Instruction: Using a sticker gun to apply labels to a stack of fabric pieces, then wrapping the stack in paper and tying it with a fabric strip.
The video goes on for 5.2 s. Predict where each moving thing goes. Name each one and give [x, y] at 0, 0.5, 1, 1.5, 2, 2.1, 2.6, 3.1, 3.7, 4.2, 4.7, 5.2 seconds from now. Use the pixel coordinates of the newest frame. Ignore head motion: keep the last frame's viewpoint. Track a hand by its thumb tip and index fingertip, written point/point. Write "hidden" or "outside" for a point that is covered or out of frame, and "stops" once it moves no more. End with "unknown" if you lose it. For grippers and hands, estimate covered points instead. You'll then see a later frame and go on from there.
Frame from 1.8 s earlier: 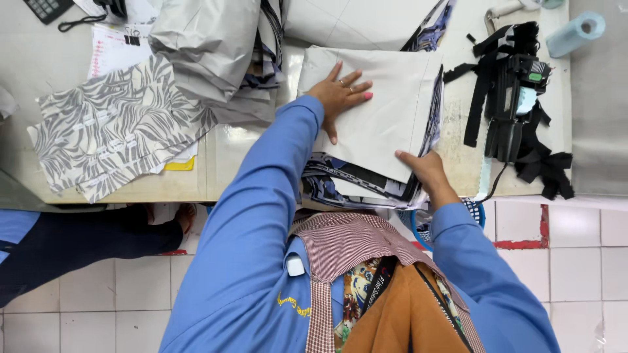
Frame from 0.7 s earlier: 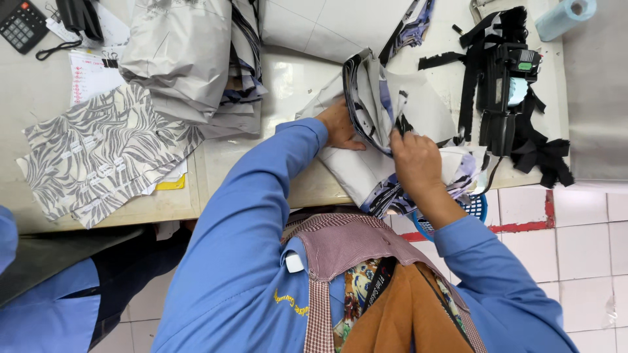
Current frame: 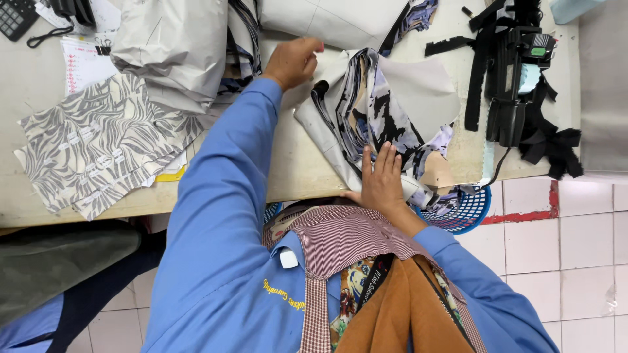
small paper-covered stack of purple patterned fabric: [378, 123] [403, 132] [382, 138] [373, 139] [397, 139] [383, 147] [330, 104] [384, 116] [395, 109] [390, 103] [381, 109] [375, 110]
short black fabric strip: [447, 45] [447, 45] [447, 45] [447, 45] [384, 25] [368, 21] [373, 129] [319, 91] [304, 79] [346, 75] [362, 119] [379, 130]
left hand: [321, 60]/[329, 56] [413, 105]/[433, 58] [363, 194]/[382, 153] [371, 167]/[385, 154] [371, 164]/[381, 130] [361, 171]/[367, 134] [332, 143]/[302, 97] [402, 172]/[396, 135] [355, 51]/[328, 58] [369, 100]/[377, 94] [417, 160]/[422, 140] [410, 137]/[410, 131]
right hand: [345, 197]/[371, 151] [380, 192]/[363, 172] [392, 187]/[380, 173] [435, 78]/[441, 75] unknown

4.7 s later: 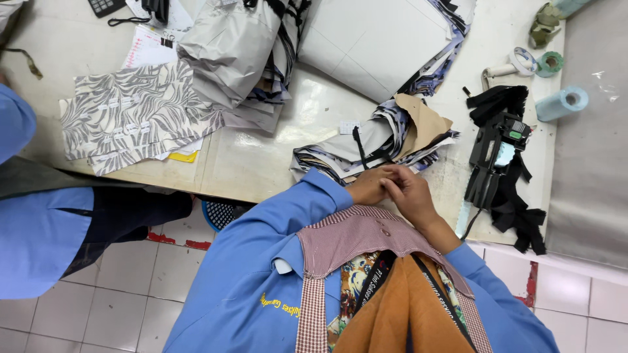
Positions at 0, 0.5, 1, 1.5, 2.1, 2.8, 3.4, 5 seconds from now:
small paper-covered stack of purple patterned fabric: [378, 145] [372, 146] [366, 144] [372, 146] [366, 148] [365, 147] [356, 158] [357, 152]
short black fabric strip: [360, 149] [372, 163] [364, 154] [380, 153] [364, 148] [388, 161] [360, 158] [357, 159]
left hand: [399, 196]/[407, 180] [396, 174]/[398, 170] [398, 161]/[396, 152] [383, 117]/[393, 111] [330, 156]/[333, 138] [390, 178]/[390, 168] [368, 138]/[372, 144] [344, 174]/[348, 146]
right hand: [387, 183]/[389, 170] [410, 196]/[409, 192] [390, 166]/[393, 165] [396, 178]/[400, 197] [397, 140]/[403, 156] [408, 175]/[414, 188] [365, 163]/[376, 152] [391, 163]/[392, 153]

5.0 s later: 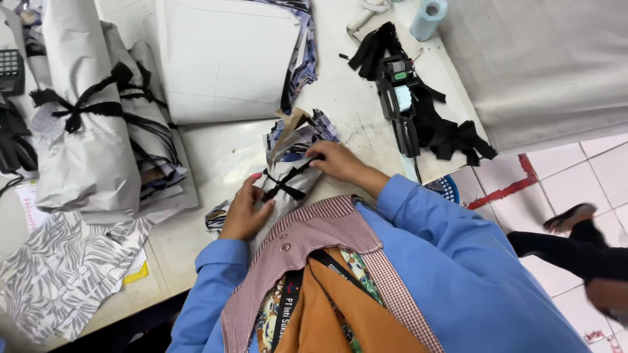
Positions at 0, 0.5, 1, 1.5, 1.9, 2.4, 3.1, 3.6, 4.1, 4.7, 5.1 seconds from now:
small paper-covered stack of purple patterned fabric: [285, 172] [291, 177] [283, 187] [239, 211] [198, 228] [282, 162] [259, 119] stops
short black fabric strip: [285, 181] [284, 190] [284, 190] [239, 221] [205, 255] [279, 153] [274, 158] [274, 158] hidden hidden hidden
long black fabric strip: hidden [433, 103] outside [348, 122] [289, 181] [324, 173] [272, 169] [319, 173] [323, 189] [227, 220] [237, 185]
paper-wrapped bundle with black tie and tag: [83, 113] [83, 113] [83, 113] [83, 113] [83, 113] [83, 113] [71, 172] [129, 243] [250, 211] [251, 222] [251, 220]
left hand: [274, 210]/[262, 182] [290, 223]/[258, 175] [282, 226]/[250, 187] [251, 262]/[209, 233] [227, 292]/[165, 261] [282, 177]/[244, 152] [98, 140]/[36, 143] [119, 201]/[83, 193] [272, 206]/[235, 178] [246, 188]/[227, 160] [235, 191]/[227, 176]
right hand: [311, 170]/[307, 160] [422, 94]/[428, 83] outside/[483, 10] unknown

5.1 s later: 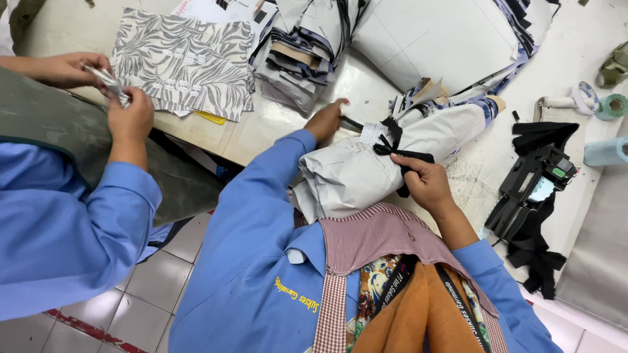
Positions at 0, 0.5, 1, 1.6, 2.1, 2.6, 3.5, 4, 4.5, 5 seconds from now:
long black fabric strip: [351, 124] [366, 108] [415, 193] [428, 167] [432, 158] [424, 159] [390, 155] [394, 157] [399, 158] [404, 160]
paper-wrapped bundle with black tie and tag: [392, 152] [394, 154] [408, 153] [412, 151] [408, 147] [408, 147] [404, 144] [404, 138] stops
left hand: [346, 126]/[352, 111] [366, 93]/[348, 103] [427, 171]/[428, 175] [441, 154]/[446, 145] [436, 158]/[446, 140] [434, 167]/[444, 146] [378, 120]/[398, 115] [432, 189]/[425, 165] [417, 173]/[414, 172] [418, 148]/[421, 149]
right hand: [413, 181]/[395, 162] [411, 184]/[394, 163] [421, 215]/[418, 206] [430, 177]/[437, 159] [410, 176]/[415, 172] [416, 173]/[426, 188] [409, 174]/[419, 197] unknown

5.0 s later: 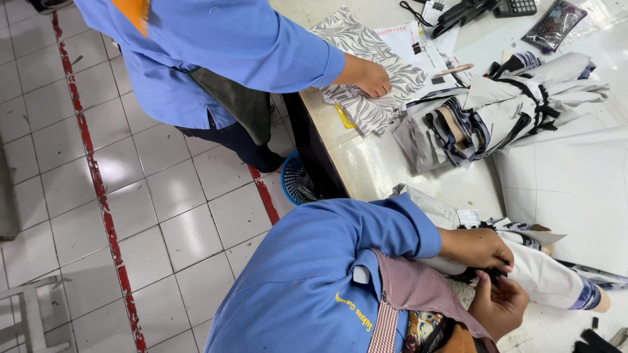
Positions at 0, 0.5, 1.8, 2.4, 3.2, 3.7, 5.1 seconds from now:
small paper-covered stack of purple patterned fabric: [530, 234] [530, 234] [525, 235] [489, 142] [493, 151] [511, 142] hidden
long black fabric strip: [488, 275] [492, 268] [472, 252] [550, 78] [582, 82] [586, 75] [586, 75]
paper-wrapped bundle with black tie and tag: [505, 260] [504, 259] [469, 258] [523, 87] [541, 95] [473, 112] [473, 112]
left hand: [511, 277]/[511, 278] [480, 267]/[522, 260] [466, 241]/[475, 225] [544, 87]/[545, 28] [589, 78]/[571, 28] [387, 82]/[377, 76] unknown
right hand: [487, 278]/[503, 286] [484, 280]/[485, 275] [473, 268]/[465, 262] [521, 97]/[562, 95] [551, 116]/[580, 123] [550, 121]/outside [529, 294]/[576, 297]

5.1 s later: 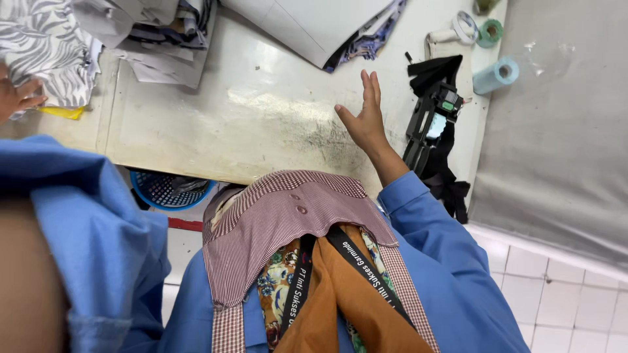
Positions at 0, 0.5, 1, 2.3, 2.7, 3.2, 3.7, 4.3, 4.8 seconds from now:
large paper-covered stack of purple patterned fabric: [319, 26] outside outside [307, 47] [293, 87] [309, 57] [340, 27] [334, 7] [337, 3]
right hand: [339, 112]/[365, 78] [329, 50]/[345, 59] [313, 50]/[324, 28] [382, 103]/[347, 110] [323, 150]/[332, 141] [297, 131]/[308, 111] [375, 114]/[364, 110] [364, 125]/[361, 126] [358, 139]/[366, 138]

